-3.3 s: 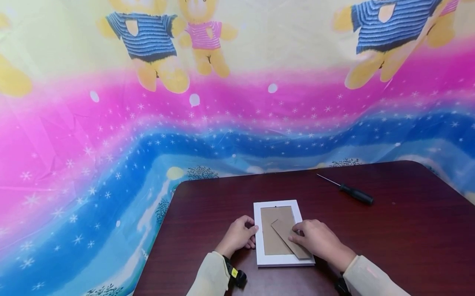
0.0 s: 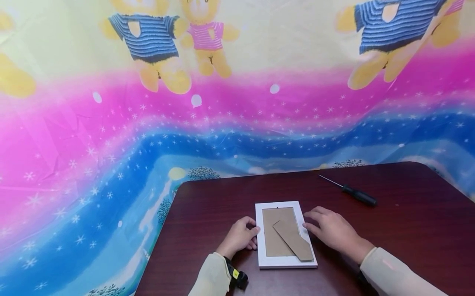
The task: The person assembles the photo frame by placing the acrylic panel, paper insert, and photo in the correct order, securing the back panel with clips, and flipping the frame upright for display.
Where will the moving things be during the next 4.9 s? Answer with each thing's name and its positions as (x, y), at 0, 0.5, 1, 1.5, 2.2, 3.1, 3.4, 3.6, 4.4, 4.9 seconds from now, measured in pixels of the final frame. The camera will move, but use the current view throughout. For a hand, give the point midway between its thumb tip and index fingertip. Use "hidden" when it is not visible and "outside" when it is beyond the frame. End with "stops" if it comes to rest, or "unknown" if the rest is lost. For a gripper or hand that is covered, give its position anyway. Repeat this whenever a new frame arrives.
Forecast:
black-handled screwdriver: (353, 192) (353, 192) (353, 192) (353, 192) (353, 192) (353, 192) (353, 192) (353, 192) (335, 181) (338, 181)
right hand: (308, 221) (315, 213) (322, 208) (324, 201) (330, 194) (336, 188) (337, 186) (338, 185) (342, 185) (342, 185)

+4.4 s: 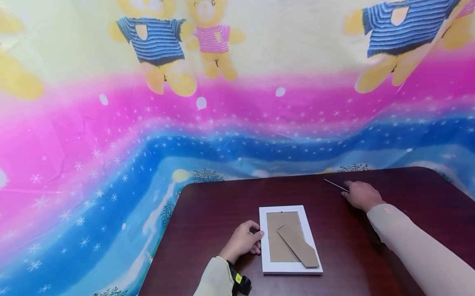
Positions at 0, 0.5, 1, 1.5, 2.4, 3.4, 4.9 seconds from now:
black-handled screwdriver: (346, 190) (349, 189) (348, 189) (346, 188) (345, 188) (339, 193) (326, 197)
right hand: (348, 189) (348, 190) (348, 190) (347, 190) (349, 190) (341, 195) (327, 199)

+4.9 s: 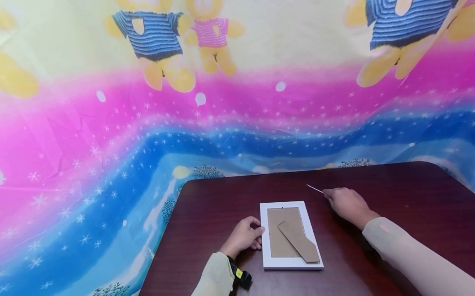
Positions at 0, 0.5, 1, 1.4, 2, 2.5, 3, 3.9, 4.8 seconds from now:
black-handled screwdriver: (327, 194) (320, 194) (314, 199) (310, 202) (307, 202) (305, 206) (302, 208) stops
right hand: (328, 195) (323, 196) (315, 199) (310, 202) (307, 204) (302, 208) stops

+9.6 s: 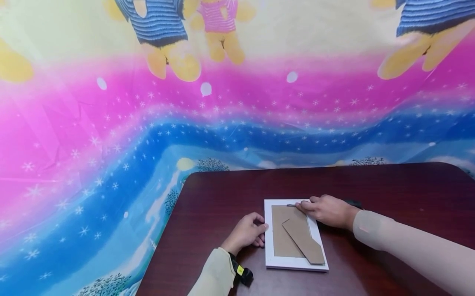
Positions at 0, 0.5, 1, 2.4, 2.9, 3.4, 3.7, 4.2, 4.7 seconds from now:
black-handled screwdriver: (307, 206) (308, 205) (308, 205) (310, 213) (317, 223) (338, 254) (338, 258) stops
right hand: (306, 208) (307, 208) (307, 207) (305, 209) (310, 211) (315, 217) (315, 218) (315, 222) (315, 223)

